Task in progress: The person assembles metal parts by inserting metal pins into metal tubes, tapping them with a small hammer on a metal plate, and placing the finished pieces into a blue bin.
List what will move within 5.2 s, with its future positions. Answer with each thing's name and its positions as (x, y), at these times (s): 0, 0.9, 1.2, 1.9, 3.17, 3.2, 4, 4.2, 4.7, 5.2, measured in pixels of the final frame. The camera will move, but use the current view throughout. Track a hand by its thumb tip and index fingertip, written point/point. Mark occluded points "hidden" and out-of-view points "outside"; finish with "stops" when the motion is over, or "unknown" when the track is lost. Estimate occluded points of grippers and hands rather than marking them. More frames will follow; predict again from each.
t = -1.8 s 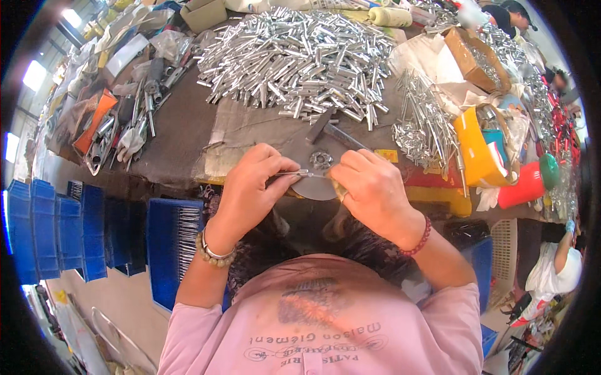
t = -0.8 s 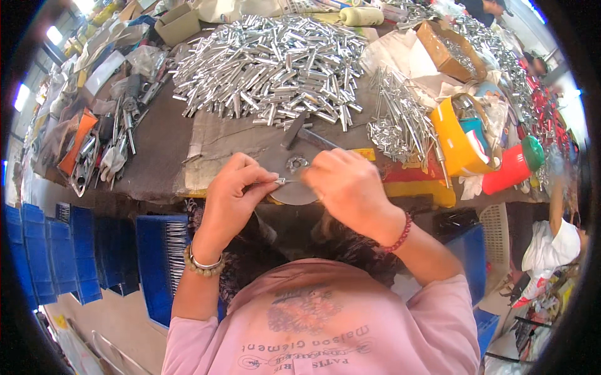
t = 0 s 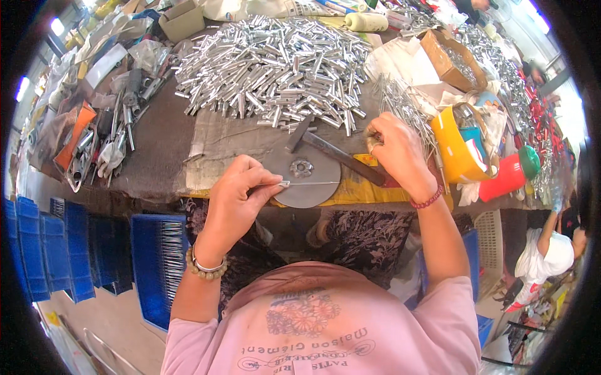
small dark hammer: (331, 151) (331, 151) (331, 151) (331, 151) (316, 180) (320, 175) (322, 156) (330, 160) stops
short silver metal tube: (279, 184) (280, 183) (282, 182) (284, 182) (278, 182) (281, 182) (280, 186) (281, 188) (282, 195) (170, 226)
thin metal pin: (312, 183) (313, 183) (316, 181) hidden (305, 178) (305, 178) (310, 185) (307, 200) (294, 225) (196, 246)
left hand: (274, 191)/(275, 181) (278, 189)/(275, 180) (277, 186)/(276, 178) (279, 186)/(275, 178) (276, 187)/(274, 181) (277, 188)/(274, 181) (277, 190)/(276, 182) (275, 194)/(276, 184) (275, 208)/(260, 177) (180, 235)/(164, 225)
right hand: (375, 141)/(375, 135) (367, 135)/(365, 121) (333, 156)/(331, 133) (299, 175)/(289, 156) (343, 200)/(325, 181) (343, 198)/(326, 178) (338, 172)/(332, 159) (328, 214)/(328, 205) (302, 247)/(294, 236) (297, 236)/(291, 222)

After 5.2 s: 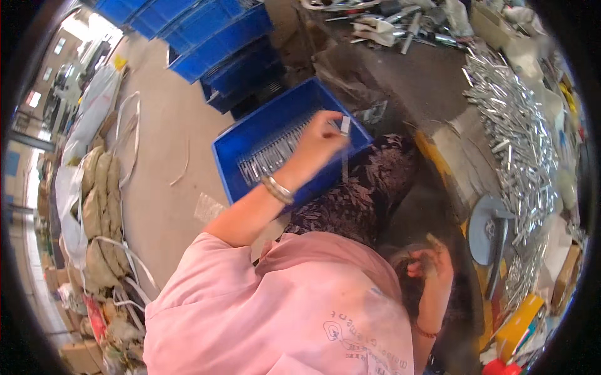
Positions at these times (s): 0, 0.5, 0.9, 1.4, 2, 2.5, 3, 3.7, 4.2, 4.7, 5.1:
short silver metal tube: hidden hidden hidden hidden hidden (491, 150) (475, 209) (469, 210) (472, 207) (470, 216) (468, 218)
left hand: (346, 140)/(340, 118) (245, 153)/(243, 150) (249, 159)/(248, 157) (267, 97)/(267, 102) (491, 147)/(500, 134) (486, 154)/(496, 146) (467, 213)/(482, 211) (465, 210)/(471, 206) (467, 210)/(474, 202) (463, 211)/(470, 207) (459, 216)/(470, 213)
right hand: (424, 252)/(427, 238) (416, 246)/(415, 236) (413, 250)/(410, 241) (407, 250)/(406, 238) (406, 257)/(407, 243) (478, 284)/(485, 273) (523, 244)/(535, 236) (482, 253)/(486, 248) (481, 245)/(481, 244) (479, 246)/(479, 247) (475, 243)/(474, 244)

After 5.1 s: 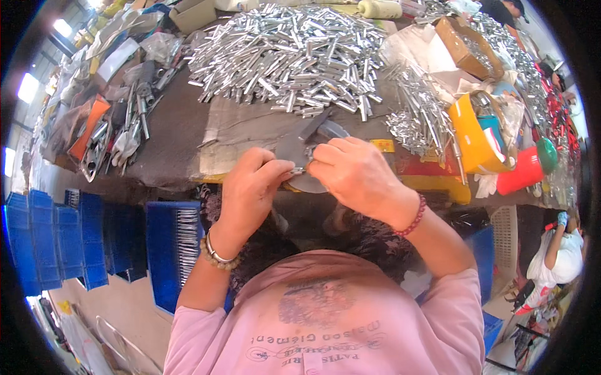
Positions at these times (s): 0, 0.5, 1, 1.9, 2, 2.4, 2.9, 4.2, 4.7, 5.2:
small dark hammer: (334, 131) (334, 131) (334, 131) (334, 131) (334, 131) (339, 136) (325, 175) (354, 157) stops
short silver metal tube: (295, 171) (292, 173) (295, 171) (298, 171) (298, 171) (298, 169) (292, 166) (296, 175) (287, 184) (201, 225)
thin metal pin: (315, 170) (323, 171) (324, 171) (326, 170) (326, 170) (326, 170) (330, 159) (318, 201) (302, 216) (225, 242)
left hand: (289, 178)/(289, 168) (284, 177)/(287, 165) (285, 177)/(288, 165) (286, 177)/(288, 167) (288, 176)/(286, 171) (289, 176)/(289, 164) (285, 173)/(288, 163) (288, 190)/(271, 162) (292, 200)/(270, 169) (208, 234)/(197, 222)
right hand: (323, 177)/(324, 178) (396, 121)/(394, 116) (342, 149)/(334, 140) (305, 162)/(288, 145) (303, 166)/(284, 150) (360, 152)/(352, 137) (347, 197)/(332, 182) (332, 217)/(328, 205) (308, 242)/(297, 214) (297, 241)/(282, 222)

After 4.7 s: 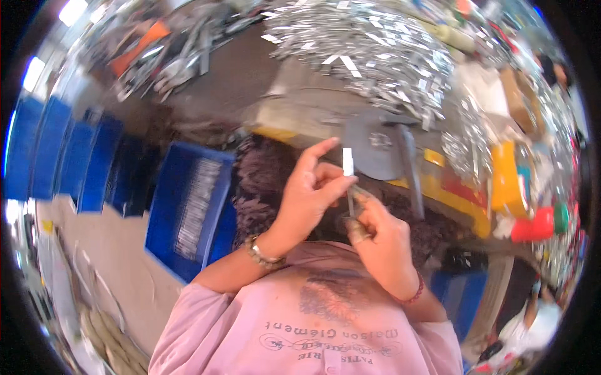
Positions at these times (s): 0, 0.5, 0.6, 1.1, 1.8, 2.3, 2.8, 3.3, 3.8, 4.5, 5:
short silver metal tube: (347, 162) (231, 175) (183, 198) hidden hidden hidden hidden hidden hidden hidden hidden
thin metal pin: (351, 199) (250, 201) (197, 213) hidden hidden hidden hidden hidden hidden hidden hidden
short silver metal tube: hidden hidden hidden hidden hidden hidden (310, 71) (339, 108) (365, 152) stops
left hand: (348, 179)/(333, 142) (237, 186)/(227, 171) (190, 208)/(181, 200) (182, 230)/(182, 232) (156, 180)/(158, 183) (318, 78)/(317, 61) (308, 82)/(313, 57) (335, 115)/(343, 102) (360, 160)/(371, 146) (356, 157)/(360, 146) (356, 158)/(362, 148)
right hand: (346, 226)/(348, 194) (329, 223)/(321, 199) (334, 221)/(327, 199) (335, 223)/(331, 207) (341, 225)/(332, 218) (399, 212)/(388, 217) (407, 225)/(402, 221) (475, 164)/(479, 162) (434, 167)/(437, 156) (400, 176)/(399, 169) (395, 170)/(393, 164)

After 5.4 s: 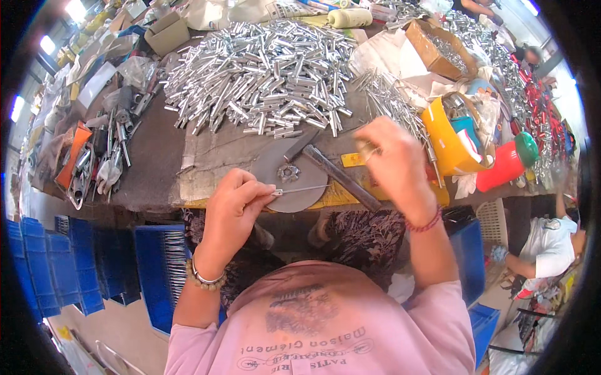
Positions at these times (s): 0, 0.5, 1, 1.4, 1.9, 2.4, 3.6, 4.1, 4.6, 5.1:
small dark hammer: (332, 172) (332, 172) (332, 172) (332, 172) (332, 172) (321, 157) (329, 179) (315, 174) (328, 160) (328, 160)
thin metal pin: (305, 188) (306, 184) hidden hidden hidden (305, 185) (307, 184) (302, 189) (297, 220) (290, 230)
left hand: (268, 199)/(267, 190) (272, 194)/(272, 185) (267, 196)/(270, 188) (268, 195)/(270, 186) (265, 200)/(264, 194) (273, 194)/(273, 185) (272, 194)/(271, 183) (270, 196)/(272, 186) (268, 207)/(264, 186) (280, 217)/(261, 186)
right hand: (361, 144)/(359, 138) (371, 142)/(369, 138) (300, 183)/(284, 163) (288, 189)/(275, 171) (285, 197)/(273, 178) (338, 175)/(325, 151) (337, 202)/(319, 179) (328, 187)/(319, 165) (302, 241)/(301, 228) (297, 249)/(290, 227)

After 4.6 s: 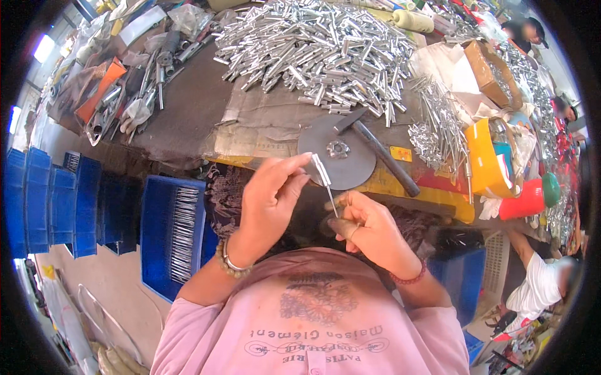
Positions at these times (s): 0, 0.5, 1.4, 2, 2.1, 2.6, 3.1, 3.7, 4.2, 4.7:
short silver metal tube: (320, 170) (314, 174) (179, 201) hidden hidden hidden hidden hidden hidden hidden
thin metal pin: (332, 202) (320, 211) (197, 211) hidden hidden hidden hidden hidden hidden hidden
short silver metal tube: hidden hidden hidden hidden hidden hidden hidden (266, 126) (288, 142) (311, 158)
left hand: (305, 182)/(309, 158) (315, 195)/(301, 159) (183, 203)/(179, 199) (183, 187)/(181, 189) (182, 187)/(179, 190) (150, 145)/(158, 143) (294, 107)/(295, 97) (263, 134)/(269, 118) (301, 157)/(315, 143) (306, 164)/(308, 153)
right hand: (332, 224)/(332, 211) (323, 232)/(319, 208) (330, 209)/(326, 202) (329, 215)/(325, 212) (332, 215)/(327, 213) (310, 226)/(302, 214) (328, 227)/(319, 210) (441, 146)/(444, 129) (429, 155)/(435, 132) (358, 177)/(358, 171)

